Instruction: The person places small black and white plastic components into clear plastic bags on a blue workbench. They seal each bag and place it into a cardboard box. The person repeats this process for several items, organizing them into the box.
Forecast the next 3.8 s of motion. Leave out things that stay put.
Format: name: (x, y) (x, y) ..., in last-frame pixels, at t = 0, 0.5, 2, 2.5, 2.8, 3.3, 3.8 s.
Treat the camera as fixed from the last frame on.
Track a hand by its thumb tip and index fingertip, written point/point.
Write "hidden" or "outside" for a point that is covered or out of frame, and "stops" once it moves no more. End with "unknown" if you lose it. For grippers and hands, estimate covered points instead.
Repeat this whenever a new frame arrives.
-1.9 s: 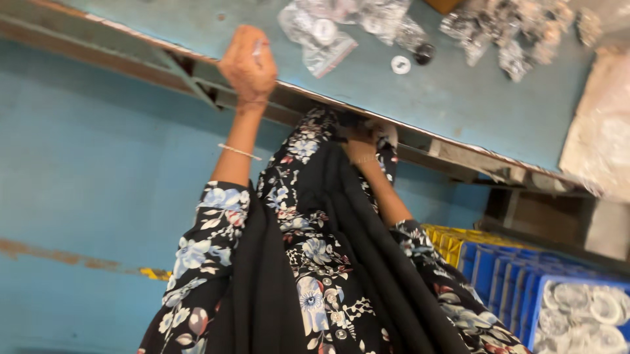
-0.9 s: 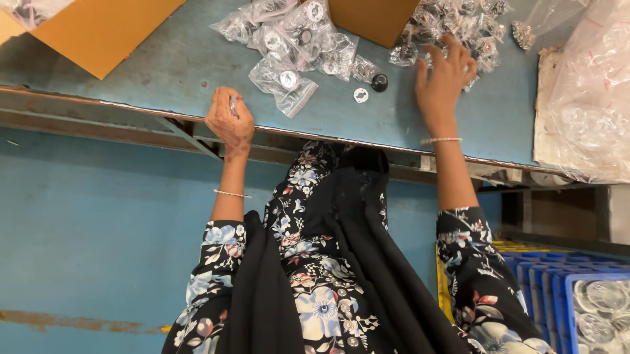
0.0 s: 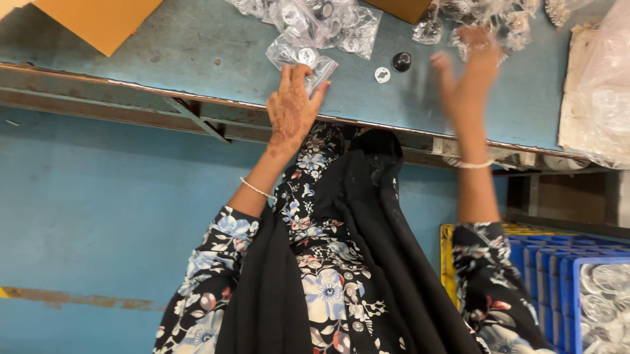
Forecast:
crumpled clear plastic bag: hidden hidden (330, 168) (339, 156) (332, 157) (320, 159) (321, 162)
clear zip bag with red strip: (303, 61) (306, 61) (355, 179) (356, 169) (357, 164) (370, 169) (373, 170)
white slotted plastic disc: (307, 56) (312, 57) hidden hidden hidden (348, 162) (352, 165)
pile of small hardware packets: (477, 20) (485, 59) (485, 59) hidden hidden hidden hidden
left hand: (325, 83)/(309, 74) (324, 81)/(315, 72) (340, 169)/(339, 171) (346, 160)/(339, 152) (371, 181)/(366, 159) (343, 159)/(345, 158) (347, 162)/(348, 159)
right hand: (437, 57)/(466, 23) (382, 118)/(389, 102) (371, 182)/(370, 192) (374, 172)/(380, 164) (364, 180)/(361, 153) (367, 180)/(365, 156) (370, 178)/(372, 157)

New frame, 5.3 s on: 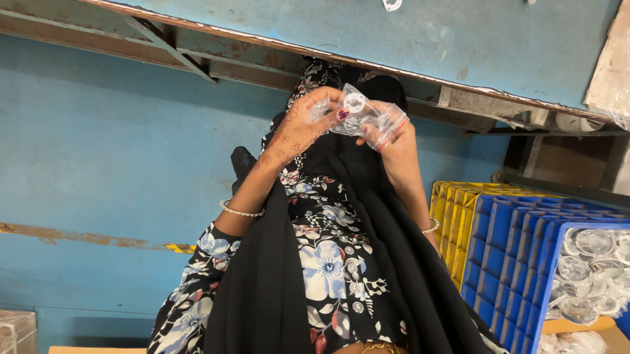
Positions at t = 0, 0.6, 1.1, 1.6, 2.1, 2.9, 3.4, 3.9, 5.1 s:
crumpled clear plastic bag: (318, 109) (315, 105) (291, 76) (283, 73) (275, 71) (299, 73) (314, 66) (260, 51) (262, 91)
clear zip bag with red strip: (369, 118) (365, 118) (354, 78) (340, 69) (332, 68) (364, 86) (377, 87) (308, 46) (272, 105)
white slotted plastic disc: (354, 102) (352, 101) (325, 59) (313, 56) (305, 54) (341, 62) (361, 65) (419, 42) hidden
left hand: (343, 113)/(343, 108) (343, 107)/(344, 107) (317, 72)/(317, 68) (307, 68)/(308, 65) (300, 67)/(302, 64) (328, 73)/(331, 71) (348, 77)/(343, 79) (283, 38)/(291, 38) (251, 68)/(254, 74)
right hand: (363, 127)/(364, 109) (363, 128)/(361, 119) (416, 86)/(412, 82) unknown

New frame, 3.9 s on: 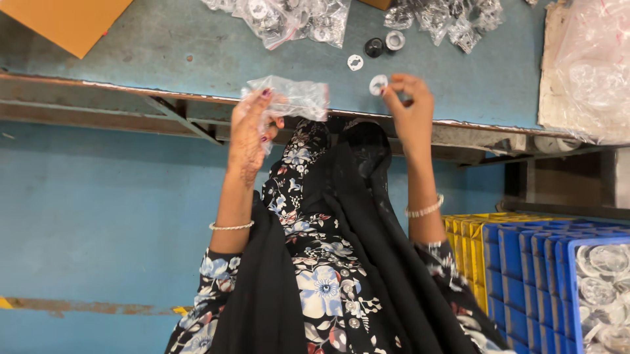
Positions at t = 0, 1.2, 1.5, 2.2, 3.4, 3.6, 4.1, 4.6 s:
crumpled clear plastic bag: (252, 106) (256, 138) (248, 140) (271, 115) (307, 139) (310, 141) (289, 130) (310, 164)
clear zip bag with red strip: (290, 98) (266, 148) (259, 154) (281, 138) hidden hidden hidden hidden
clear zip bag with red strip: (328, 24) (324, 19) (320, 18) (344, 28) (331, 142) (330, 144) (321, 145) (323, 155)
white slotted plastic disc: (379, 86) hidden hidden hidden (373, 56) stops
left hand: (269, 95)/(276, 94) (246, 120)/(249, 125) (245, 123)/(246, 122) (289, 96)/(297, 94) (329, 146)/(329, 146) (330, 149)/(329, 149) (302, 135)/(303, 139) (321, 168)/(314, 162)
right hand: (382, 92)/(383, 92) (318, 41)/outside (331, 32)/(340, 12) (358, 48)/(365, 27) (340, 136)/(336, 143) (339, 140)/(336, 149) (344, 148)/(343, 159) (331, 169)/(323, 156)

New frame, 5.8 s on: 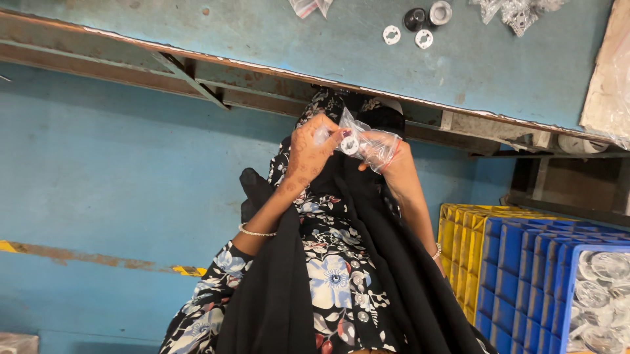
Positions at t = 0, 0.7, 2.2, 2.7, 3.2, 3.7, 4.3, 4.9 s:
crumpled clear plastic bag: (321, 135) (319, 132) (348, 48) (314, 14) (354, 42) (299, 20) (294, 16) (293, 17)
clear zip bag with red strip: (366, 143) (366, 140) (391, 58) (360, 2) (379, 15) (335, 21) (326, 37) (306, 48)
white slotted plastic disc: (349, 146) (352, 141) hidden outside (381, 4) (399, 9) (379, 22) (379, 22)
left hand: (346, 131)/(338, 133) (341, 125)/(333, 132) (366, 39)/(352, 38) outside/(323, 9) (365, 24)/(361, 20) (314, 16)/outside (305, 12)/(306, 11) (286, 38)/(281, 38)
right hand: (363, 147)/(358, 137) (367, 145)/(359, 138) (392, 63)/(380, 50) outside outside (390, 16)/outside (480, 35)/(474, 35) (468, 41)/(462, 40)

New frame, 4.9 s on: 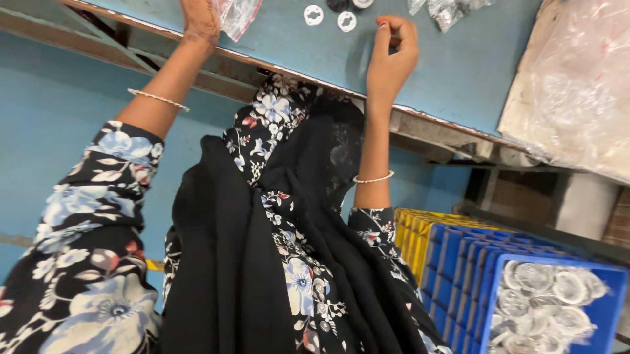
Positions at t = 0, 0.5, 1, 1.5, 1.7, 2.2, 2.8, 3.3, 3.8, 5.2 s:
crumpled clear plastic bag: outside outside outside outside outside outside outside (175, 5) (179, 2) outside
clear zip bag with red strip: (238, 16) (236, 1) (205, 0) outside (206, 2) (209, 1) outside (189, 61) (166, 59) (202, 29)
clear zip bag with red strip: hidden hidden hidden outside outside outside outside (219, 19) (223, 15) outside
pile of small hardware packets: (445, 10) (445, 10) (445, 10) (445, 10) outside outside outside outside stops
left hand: outside outside outside outside outside outside outside (203, 14)/(204, 13) (200, 9)/(202, 1) outside
right hand: (386, 25)/(381, 23) (383, 25)/(380, 22) outside outside outside outside outside (225, 54)/(241, 16) (238, 12)/(240, 2) outside

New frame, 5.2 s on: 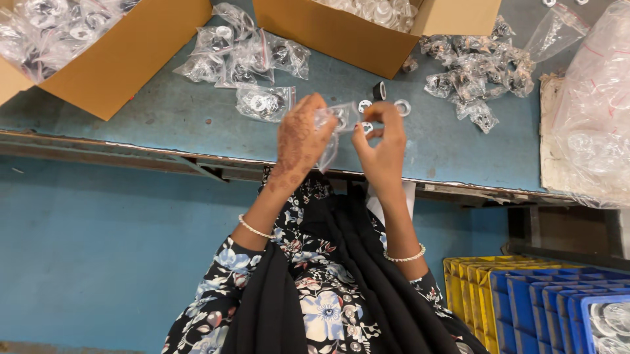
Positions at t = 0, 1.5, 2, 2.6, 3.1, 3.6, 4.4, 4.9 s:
crumpled clear plastic bag: (322, 119) (312, 61) (352, 40) (354, 59) (347, 51) (340, 57) (314, 129) (245, 126)
clear zip bag with red strip: (328, 151) (317, 99) (329, 91) (331, 96) (332, 89) (330, 97) (320, 163) (271, 149)
clear zip bag with red strip: (341, 117) (350, 92) (352, 59) (355, 75) (353, 72) (350, 81) (334, 129) (269, 121)
small packet of screws: hidden hidden hidden hidden hidden hidden (339, 127) (374, 128)
left hand: (334, 117)/(322, 113) (329, 66)/(325, 69) (352, 49)/(346, 37) (352, 71)/(351, 50) (348, 55)/(343, 45) (348, 61)/(347, 56) (319, 125)/(322, 117) (254, 115)/(257, 113)
right hand: (358, 127)/(362, 121) (358, 125)/(360, 102) (366, 125)/(370, 103) (362, 125)/(363, 109) (361, 126)/(359, 113) (363, 126)/(360, 112) (338, 135)/(335, 123) (391, 128)/(385, 123)

